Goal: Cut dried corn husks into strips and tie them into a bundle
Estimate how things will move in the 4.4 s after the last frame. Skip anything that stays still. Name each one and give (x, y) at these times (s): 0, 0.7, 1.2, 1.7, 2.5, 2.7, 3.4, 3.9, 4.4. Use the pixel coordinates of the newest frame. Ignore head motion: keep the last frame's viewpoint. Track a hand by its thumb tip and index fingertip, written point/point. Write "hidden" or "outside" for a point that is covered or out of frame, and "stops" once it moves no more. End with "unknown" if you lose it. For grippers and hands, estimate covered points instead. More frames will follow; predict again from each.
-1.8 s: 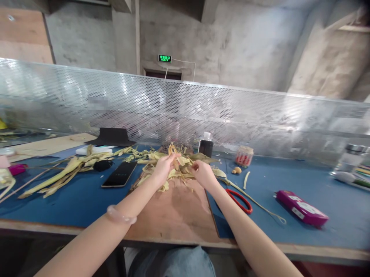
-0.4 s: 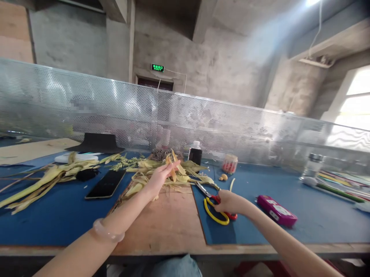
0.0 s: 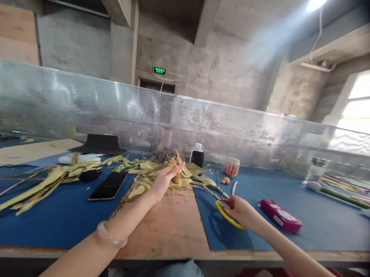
scissors with red and yellow handles: (223, 204) (207, 201) stops
left hand: (179, 167)/(185, 163) (180, 168)/(188, 165) (181, 169)/(189, 166) (180, 169)/(189, 166) (179, 167)/(186, 167) (178, 167)/(184, 168) (177, 168)/(184, 170) (176, 167)/(183, 170) (179, 169)/(184, 173)
right hand: (222, 206)/(226, 208) (201, 205)/(203, 205) (200, 205)/(203, 206) (200, 204)/(203, 208) (201, 202)/(205, 208) (201, 203)/(205, 209) (201, 202)/(210, 212) (201, 202)/(209, 213) (200, 202)/(206, 210)

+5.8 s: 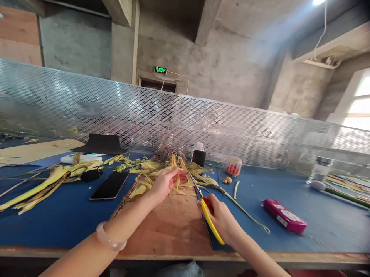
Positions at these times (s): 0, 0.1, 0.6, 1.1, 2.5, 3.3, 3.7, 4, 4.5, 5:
scissors with red and yellow handles: (203, 202) (204, 201) (204, 201) (205, 200) (226, 206) stops
bunch of dried corn husk strips: (176, 168) (177, 169) (178, 168) (177, 169) (166, 164) (165, 165) (173, 165) (177, 167) (179, 168) (176, 170)
left hand: (179, 169)/(185, 172) (180, 170)/(186, 173) (181, 170)/(186, 173) (181, 169)/(186, 174) (167, 164)/(169, 171) (166, 163)/(171, 169) (172, 164)/(177, 168) (177, 168)/(183, 171) (179, 169)/(183, 171) (178, 171)/(179, 171)

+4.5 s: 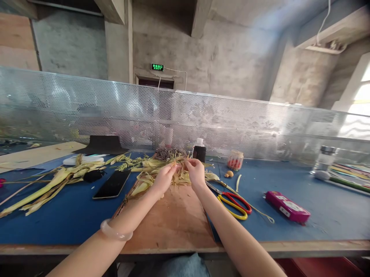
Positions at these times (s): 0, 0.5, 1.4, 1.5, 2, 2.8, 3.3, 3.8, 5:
bunch of dried corn husk strips: (179, 165) (175, 166) (176, 168) (177, 169) (176, 168) (177, 167) (178, 167) (179, 167) (117, 148)
left hand: (178, 165)/(183, 167) (177, 167)/(179, 168) (178, 166)/(182, 164) (178, 166)/(181, 164) (178, 166)/(180, 167) (180, 171)/(183, 165) (182, 173)/(182, 175) (183, 173)/(182, 177) (128, 152)/(128, 148)
right hand: (185, 160)/(187, 162) (176, 162)/(177, 161) (179, 163)/(180, 162) (180, 162)/(181, 161) (178, 164)/(179, 165) (179, 162)/(179, 164) (179, 162)/(177, 168) (179, 164)/(175, 165) (162, 164)/(159, 163)

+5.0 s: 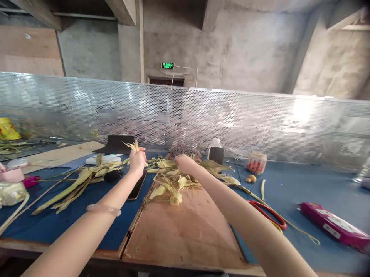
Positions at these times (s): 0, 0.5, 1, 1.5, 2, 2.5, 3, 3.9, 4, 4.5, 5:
bunch of dried corn husk strips: (135, 148) (126, 147) (140, 156) (184, 164) (157, 157) (120, 164) (196, 171) (207, 183) (208, 183) (204, 180) (198, 176)
spool of black thread: (113, 176) (113, 176) (142, 165) (189, 172) (158, 166) hidden hidden (123, 176) stops
left hand: (145, 152)/(145, 148) (129, 153)/(125, 154) (144, 169)/(139, 164) (189, 178)/(184, 172) (159, 170)/(155, 161) (125, 177)/(118, 172) (201, 176)/(198, 177) (213, 185)/(210, 191) (214, 184)/(212, 190) (206, 181)/(206, 186) (199, 175)/(198, 183)
right hand: (178, 165)/(175, 164) (154, 164)/(154, 164) (167, 161)/(165, 161) (194, 168)/(193, 171) (199, 161)/(198, 165) (193, 168)/(190, 171) (214, 157)/(211, 160) (210, 164)/(212, 168) (210, 165)/(211, 168) (214, 158)/(212, 160) (202, 174)/(202, 176)

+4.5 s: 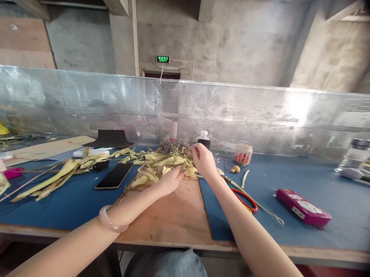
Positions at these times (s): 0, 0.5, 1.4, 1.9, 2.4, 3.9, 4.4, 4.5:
bunch of dried corn husk strips: (184, 170) (178, 166) (172, 165) (172, 166) (173, 164) (177, 159) stops
left hand: (185, 171)/(185, 176) (179, 166)/(177, 173) (171, 156)/(173, 167) (174, 160)/(169, 175) (173, 164)/(164, 176) (177, 159)/(176, 162) (176, 162)/(178, 162) (175, 161)/(176, 157)
right hand: (192, 149)/(190, 151) (181, 164)/(182, 166) (179, 163)/(177, 168) (177, 166)/(179, 171) (177, 169)/(179, 173) (180, 161)/(181, 169) stops

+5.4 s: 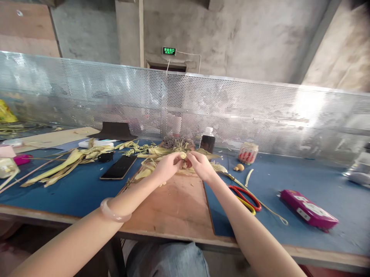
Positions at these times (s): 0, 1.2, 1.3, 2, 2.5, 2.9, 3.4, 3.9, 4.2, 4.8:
left hand: (183, 161)/(183, 164) (183, 160)/(179, 162) (182, 160)/(178, 161) (182, 157)/(179, 157) (185, 159)/(181, 158) (188, 161)/(184, 163) (186, 160)/(185, 161) (186, 160)/(189, 160) (187, 161)/(188, 160) (185, 159)/(185, 159)
right hand: (188, 153)/(188, 164) (186, 159)/(183, 162) (185, 160)/(182, 162) (194, 157)/(187, 160) stops

